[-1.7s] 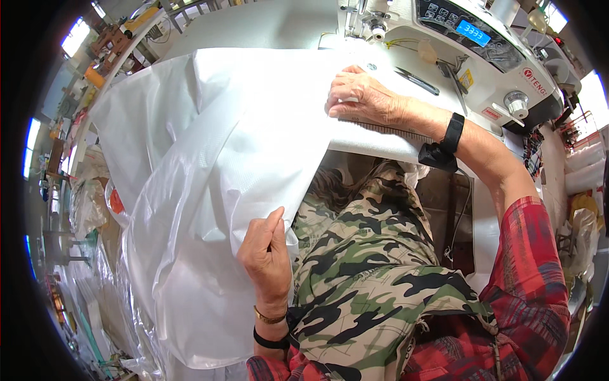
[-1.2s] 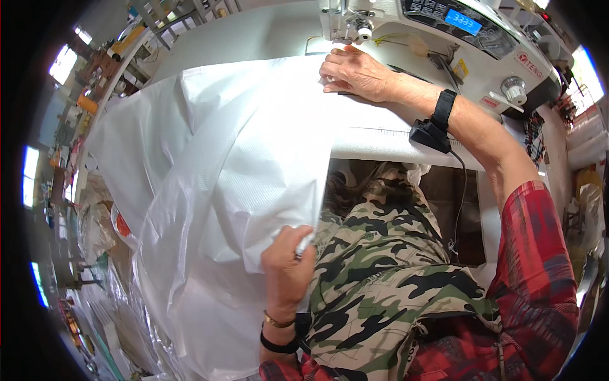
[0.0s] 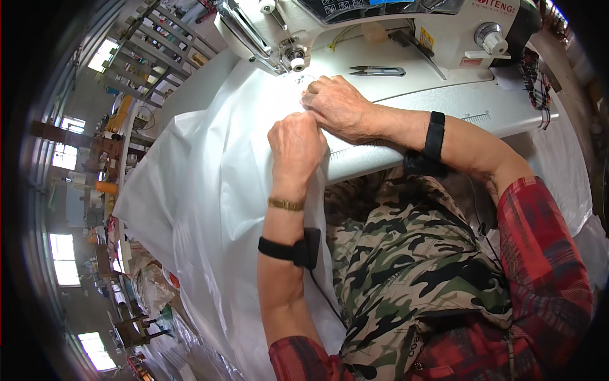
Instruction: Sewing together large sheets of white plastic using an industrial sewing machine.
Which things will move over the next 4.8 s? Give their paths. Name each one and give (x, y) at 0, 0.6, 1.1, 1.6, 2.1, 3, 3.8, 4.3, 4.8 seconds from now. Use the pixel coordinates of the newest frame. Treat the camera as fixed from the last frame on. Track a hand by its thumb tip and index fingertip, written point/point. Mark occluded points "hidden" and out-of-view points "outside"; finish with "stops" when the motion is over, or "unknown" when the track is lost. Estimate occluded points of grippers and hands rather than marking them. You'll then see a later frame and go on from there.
large white plastic sheet bag: (224, 195) (236, 220) (242, 219) (253, 235) (252, 256) (248, 273) (250, 277) stops
left hand: (312, 128)/(308, 125) (326, 281)/(315, 276) (262, 313)/(257, 304) (302, 286)/(291, 274) (304, 274)/(289, 259) (315, 221)/(315, 229) (311, 209)/(315, 220) (307, 212)/(313, 226) (308, 212)/(303, 234)
right hand: (307, 115)/(312, 106) (342, 215)/(340, 192) (330, 209)/(321, 203) (398, 204)/(393, 190) (351, 237)/(362, 223) (346, 199)/(360, 180) (330, 224)/(327, 220) (364, 217)/(355, 199) (386, 232)/(393, 226)

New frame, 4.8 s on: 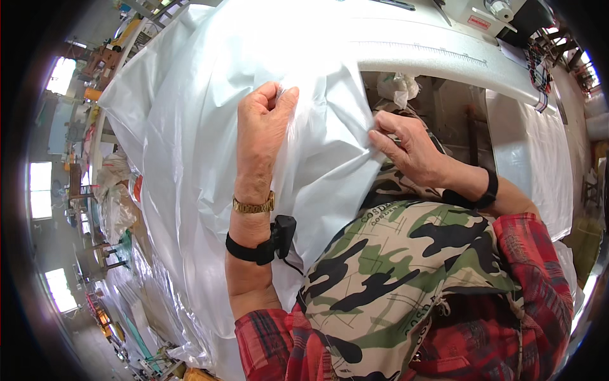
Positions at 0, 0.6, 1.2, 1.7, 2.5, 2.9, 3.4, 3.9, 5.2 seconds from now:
large white plastic sheet bag: (214, 152) (217, 155) (222, 157) (212, 123) (220, 153) (222, 159) (218, 155) (213, 146) (215, 59)
left hand: (296, 90)/(285, 112) (305, 97)/(292, 124) (296, 157)/(296, 162) (255, 160)/(256, 143) (298, 181)/(295, 164) (298, 175)/(296, 159) (291, 167)/(288, 158) (292, 176)/(288, 160) (319, 51)/(314, 53)
right hand: (373, 131)/(380, 133) (318, 167)/(324, 153) (326, 212)/(317, 182) (283, 134)/(277, 127) (313, 143)/(309, 136) (312, 159)/(305, 147) (308, 118)/(309, 105) (315, 67)/(316, 46) (317, 35)/(320, 22)

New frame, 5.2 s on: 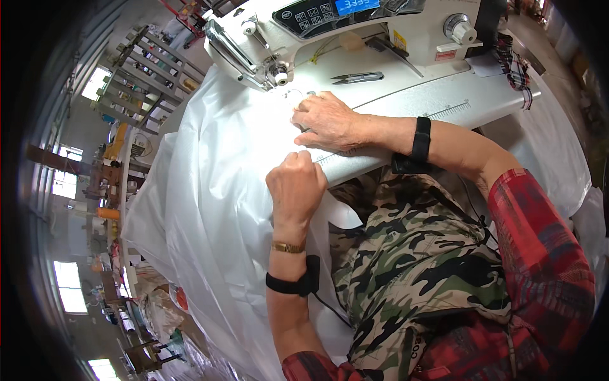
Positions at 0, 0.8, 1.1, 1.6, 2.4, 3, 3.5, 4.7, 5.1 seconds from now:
large white plastic sheet bag: (219, 200) (236, 228) (237, 233) (244, 241) (238, 261) (227, 257) (239, 246) (263, 273) (264, 276)
left hand: (310, 163)/(306, 167) (324, 203)/(292, 186) (322, 270)/(313, 264) (330, 264)/(325, 263) (329, 225)/(329, 229) (280, 207)/(281, 219) (331, 233)/(331, 238) (334, 222)/(344, 210) (338, 224)/(348, 219)
right hand: (301, 142)/(298, 124) (330, 174)/(319, 135) (346, 192)/(336, 174) (353, 193)/(352, 179) (336, 233)/(330, 226) (299, 226)/(298, 217) (328, 263)/(321, 257) (357, 213)/(348, 209) (352, 216)/(341, 216)

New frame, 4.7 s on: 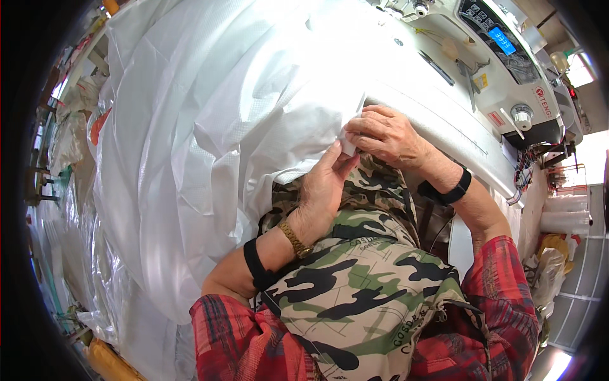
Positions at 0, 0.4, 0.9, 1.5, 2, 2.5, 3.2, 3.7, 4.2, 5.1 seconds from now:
large white plastic sheet bag: (219, 133) (217, 137) (218, 136) (219, 135) (219, 139) (224, 123) (233, 96) (233, 65) (256, 40) (250, 36)
left hand: (331, 141)/(344, 140) (332, 145)/(344, 148) (332, 144)/(340, 157) (332, 140)/(335, 155) (333, 141)/(346, 155) (386, 197)/(389, 163) (334, 157)/(340, 148) (329, 135)/(334, 140) (334, 148)/(342, 148) (343, 92)/(344, 98)
right hand: (360, 148)/(359, 138) (358, 146)/(351, 137) (354, 144)/(344, 140) (356, 149)/(350, 143) (347, 142)/(344, 136) (354, 148)/(350, 138) (351, 120)/(352, 114) (346, 114)/(355, 99) (354, 67)/(368, 51) (356, 62)/(372, 46)

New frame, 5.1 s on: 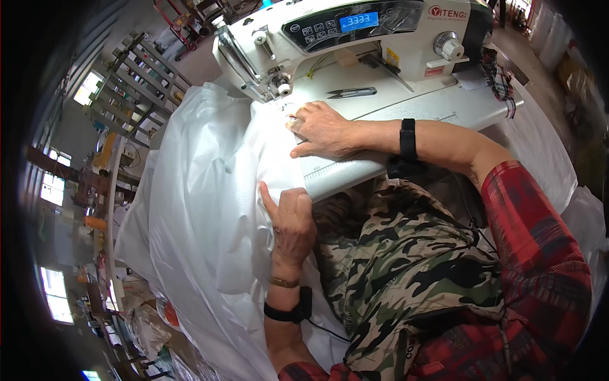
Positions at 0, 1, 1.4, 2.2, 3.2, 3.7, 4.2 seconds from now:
large white plastic sheet bag: (214, 219) (210, 221) (212, 223) (208, 209) (206, 215) (203, 220) (209, 240)
left hand: (303, 200)/(307, 204) (292, 148)/(290, 142) (293, 172)/(288, 164) (285, 150)/(286, 146) (286, 150)/(287, 142) (280, 142)/(281, 143) (261, 135)/(262, 135)
right hand: (294, 156)/(293, 126) (292, 133)/(288, 132) (300, 130)/(289, 137) (296, 140)/(291, 138) (284, 99)/(284, 100) (291, 105)/(291, 106) (345, 105)/(347, 88)

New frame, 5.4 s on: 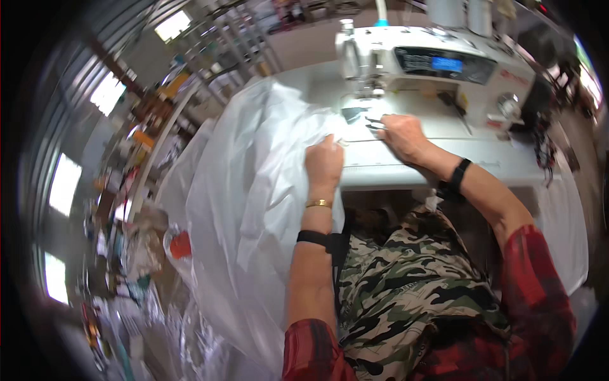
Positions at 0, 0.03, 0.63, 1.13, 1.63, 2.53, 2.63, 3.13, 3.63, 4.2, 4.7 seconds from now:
large white plastic sheet bag: (252, 205) (252, 208) (265, 264) (253, 249) (229, 291) hidden hidden hidden hidden hidden hidden
black thread snips: (378, 125) (376, 127) (382, 133) (387, 137) (387, 137) (400, 133) (402, 132) (442, 129) (448, 133) (446, 134) (454, 132)
left hand: (337, 146)/(333, 136) (339, 149)/(331, 136) (273, 341)/(251, 351) (293, 278)/(302, 270) (286, 301)/(293, 285) (213, 302)/(205, 289) (205, 284)/(196, 272) (273, 162)/(275, 153) (295, 138)/(283, 133) (308, 127)/(285, 119) (309, 122)/(285, 115)
right hand: (375, 136)/(380, 129) (375, 138)/(378, 127) (286, 127)/(288, 97) (326, 285)/(314, 278) (322, 249)/(306, 241) (382, 173)/(389, 149) (390, 174)/(396, 150) (425, 171)/(435, 146) (434, 178)/(443, 154) (436, 182)/(443, 158) (455, 171)/(459, 153)

